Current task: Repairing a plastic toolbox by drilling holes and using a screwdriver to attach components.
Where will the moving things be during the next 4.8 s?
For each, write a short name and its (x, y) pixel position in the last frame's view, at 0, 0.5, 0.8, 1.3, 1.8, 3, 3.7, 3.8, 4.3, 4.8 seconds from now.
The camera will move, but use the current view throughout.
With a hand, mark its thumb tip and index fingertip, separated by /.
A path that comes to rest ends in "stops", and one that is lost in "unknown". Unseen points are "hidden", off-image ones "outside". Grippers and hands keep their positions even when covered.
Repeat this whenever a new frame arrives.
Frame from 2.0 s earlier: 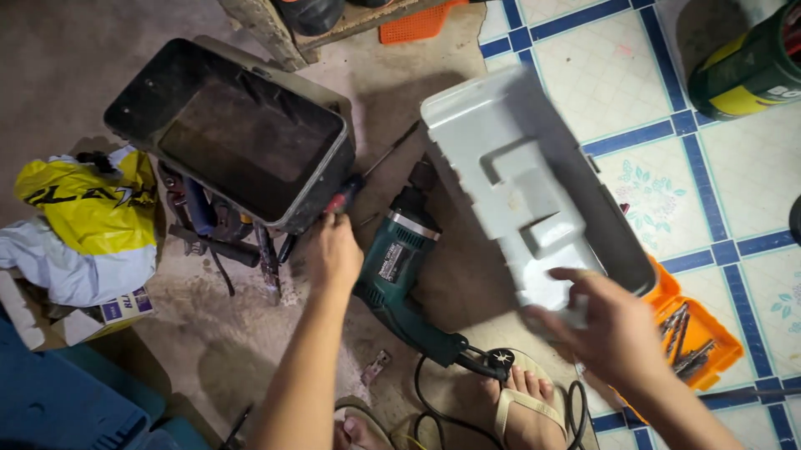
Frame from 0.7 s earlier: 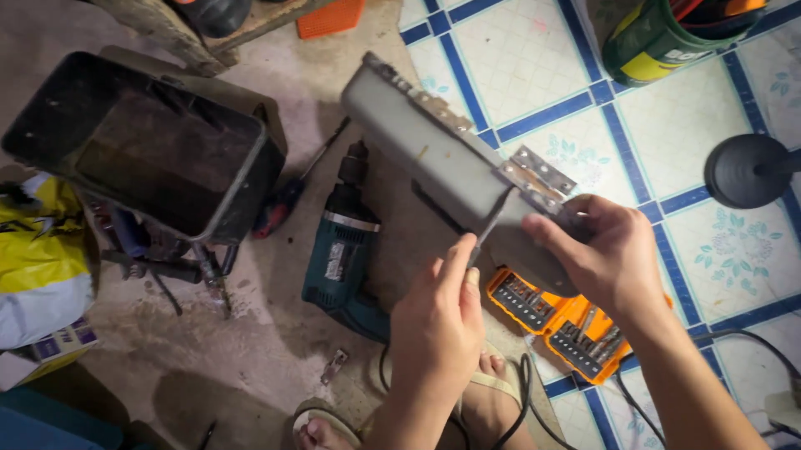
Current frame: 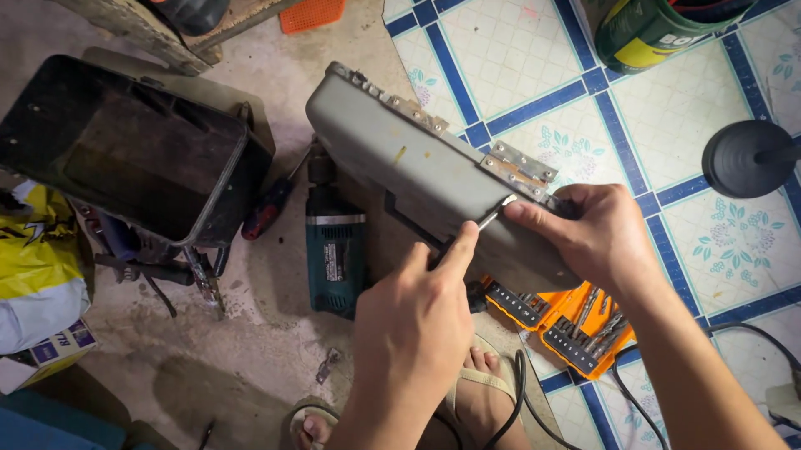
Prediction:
gray plastic toolbox lid: (432, 181) (432, 169) (440, 176) (424, 178) (447, 181) (423, 177) (418, 169) (419, 168) (420, 165) (420, 161)
small black-handled flathead screwdriver: (478, 226) (484, 218) (481, 243) (480, 219) (466, 229) (476, 219) (481, 221) (482, 221) (487, 213) (503, 224)
left hand: (454, 278)/(469, 221) (466, 268)/(479, 210) (479, 250)/(486, 226) (482, 228)/(465, 255) (461, 241)/(444, 252) (473, 223)/(462, 278) (473, 232)/(453, 252) (472, 232)/(451, 258) (478, 221)/(463, 256) (495, 231)/(489, 281)
right hand: (512, 210)/(541, 231) (514, 206)/(541, 228) (519, 206)/(545, 224) (503, 216)/(530, 220) (518, 208)/(540, 225) (490, 223)/(534, 233) (492, 220)/(534, 230) (491, 221)/(534, 231) (491, 216)/(537, 233) (495, 214)/(537, 229)

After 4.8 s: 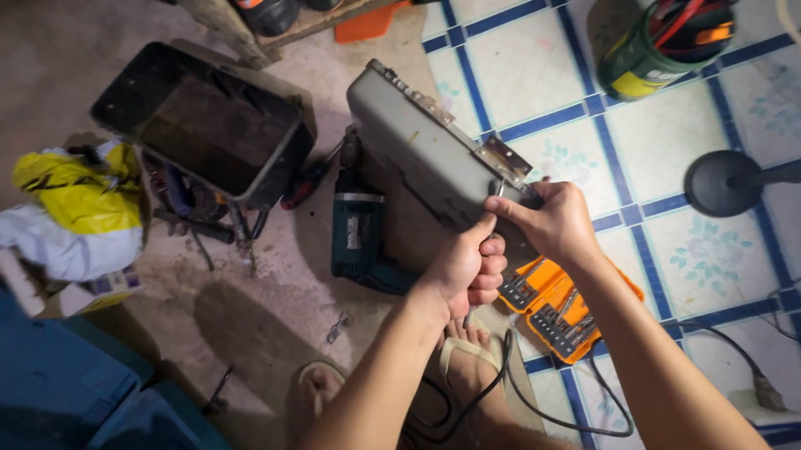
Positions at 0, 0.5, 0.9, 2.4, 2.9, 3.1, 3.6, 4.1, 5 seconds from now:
gray plastic toolbox lid: (432, 153) (442, 177) (456, 193) (462, 180) (464, 178) (461, 188) (473, 200) (457, 237) (437, 237)
small black-handled flathead screwdriver: (496, 204) (366, 221) (392, 158) (417, 144) (335, 170) (327, 229) (356, 237) (367, 235) hidden
left hand: (489, 212)/(481, 252) (367, 229)/(368, 237) (389, 168)/(379, 177) (414, 147)/(408, 173) (341, 186)/(351, 203) (329, 243)/(324, 230) (357, 248)/(353, 236) (360, 251)/(361, 236) (354, 239)/(346, 253)
right hand: (490, 201)/(525, 217) (499, 211)/(518, 220) (506, 200)/(533, 210) (506, 177)/(530, 193) (478, 250)/(498, 249) (427, 288)/(430, 283) (515, 189)/(515, 156) (493, 238)/(500, 190) (468, 241)/(465, 197)

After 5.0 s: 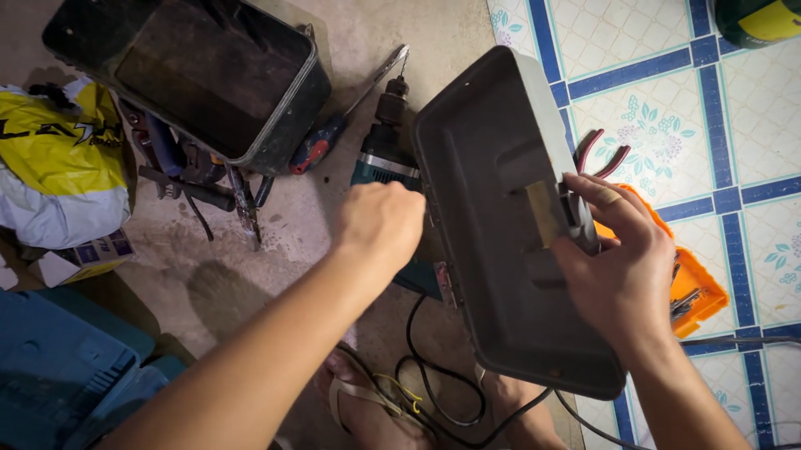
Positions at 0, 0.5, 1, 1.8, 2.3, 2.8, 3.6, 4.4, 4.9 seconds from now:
gray plastic toolbox lid: (519, 225) (514, 220) (512, 220) (503, 222) (500, 229) (522, 215) (521, 216) (514, 218) (513, 221)
left hand: (401, 211)/(390, 228) (390, 205)/(381, 235) (387, 206)/(379, 231) (402, 214)/(397, 223) (430, 209)/(427, 216) (385, 211)/(381, 216) (385, 225)/(394, 212) (414, 198)/(402, 211) (399, 207)/(390, 224)
right hand: (563, 235)/(568, 175) (570, 232)/(571, 175) (569, 233)/(575, 176) (563, 237)/(566, 183) (542, 247)/(543, 188) (590, 226)/(593, 177) (586, 232)/(594, 180) (579, 237)/(587, 185) (573, 237)/(579, 185)

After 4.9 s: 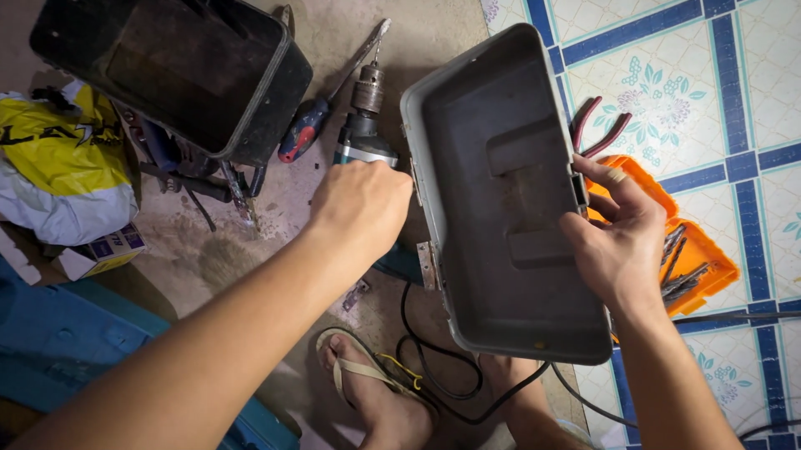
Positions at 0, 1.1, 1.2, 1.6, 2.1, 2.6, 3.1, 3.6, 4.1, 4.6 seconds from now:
small black-handled flathead screwdriver: hidden hidden hidden hidden hidden hidden (391, 200) (313, 228) (404, 207) (326, 218)
left hand: (385, 191)/(378, 208) (379, 173)/(370, 188) (382, 186)/(368, 199) (388, 198)/(381, 206) (377, 205)/(375, 213) (392, 222)/(392, 223) (373, 213)/(365, 222) (379, 212)/(377, 221) (404, 210)/(391, 218) (388, 211)/(388, 216)
right hand: (568, 216)/(574, 159) (564, 214)/(569, 159) (565, 214)/(570, 159) (563, 214)/(568, 159) (563, 210)/(566, 157) (557, 214)/(563, 159) (552, 213)/(559, 156) (551, 210)/(550, 139) (559, 207)/(555, 139) (572, 195)/(566, 130)

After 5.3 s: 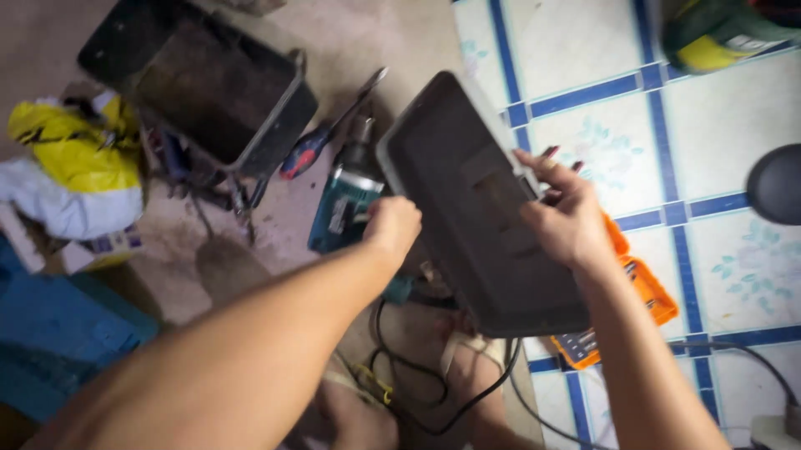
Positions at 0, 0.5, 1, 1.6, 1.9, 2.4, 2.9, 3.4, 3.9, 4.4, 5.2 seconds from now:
gray plastic toolbox lid: (482, 212) (482, 205) (478, 199) (480, 194) (478, 195) (480, 196) (478, 199) (504, 227) (478, 232) (451, 216) (475, 214)
small black-handled flathead screwdriver: (363, 217) (361, 257) (366, 257) (371, 258) (398, 205) (391, 202) (384, 198) (342, 216) (321, 246) (287, 228) (281, 208)
left hand: (402, 223)/(401, 220) (396, 224)/(405, 237) (380, 222)/(377, 233) (401, 221)/(408, 230) (393, 215)/(404, 227) (398, 218)/(399, 220) (383, 207)/(373, 219) (363, 230)/(376, 231) (396, 255)/(410, 221) (361, 222)/(362, 222) (351, 229)/(338, 211)
right hand: (526, 212)/(520, 156) (536, 211)/(531, 157) (540, 206)/(534, 151) (537, 211)/(536, 151) (533, 212)/(529, 151) (534, 206)/(529, 148) (534, 206)/(529, 150) (560, 245)/(556, 189) (505, 248)/(496, 203) (530, 254)/(534, 199) (587, 303)/(611, 236)

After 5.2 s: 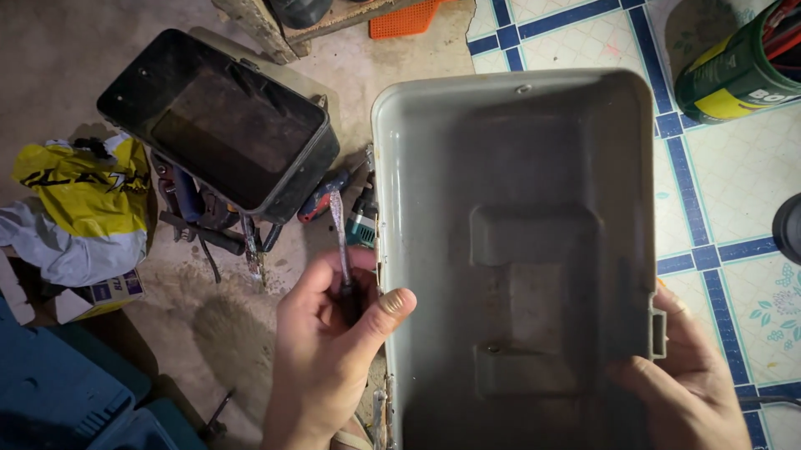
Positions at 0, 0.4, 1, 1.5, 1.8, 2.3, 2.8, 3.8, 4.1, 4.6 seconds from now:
gray plastic toolbox lid: (516, 269) (506, 278) (496, 287) (492, 282) (523, 277) (531, 254) (533, 252) (475, 251) (481, 227) (467, 184)
small black-handled flathead screwdriver: (347, 275) (361, 274) (360, 268) (362, 261) (356, 268) (300, 305) (300, 305) hidden hidden hidden
teal corded electric drill: (363, 225) (363, 225) (363, 225) (363, 225) (363, 225) (363, 225) (341, 250) (474, 337) (475, 361) (359, 426)
left hand: (404, 292)/(383, 269) (402, 278)/(392, 269) (398, 267)/(398, 263) (396, 265)/(389, 265) (385, 263)/(369, 256) (368, 312)/(345, 321) (346, 298)/(367, 284) (366, 372)/(354, 363) (369, 390)/(353, 383) (339, 343)/(323, 367)
right hand: (627, 360)/(643, 288) (594, 336)/(598, 275) (576, 336)/(581, 277) (571, 352)/(594, 284) (580, 320)/(609, 243) (556, 263)/(598, 206) (595, 257)/(616, 206) (537, 284)/(539, 269) (526, 221)/(582, 167) (490, 212)/(445, 141)

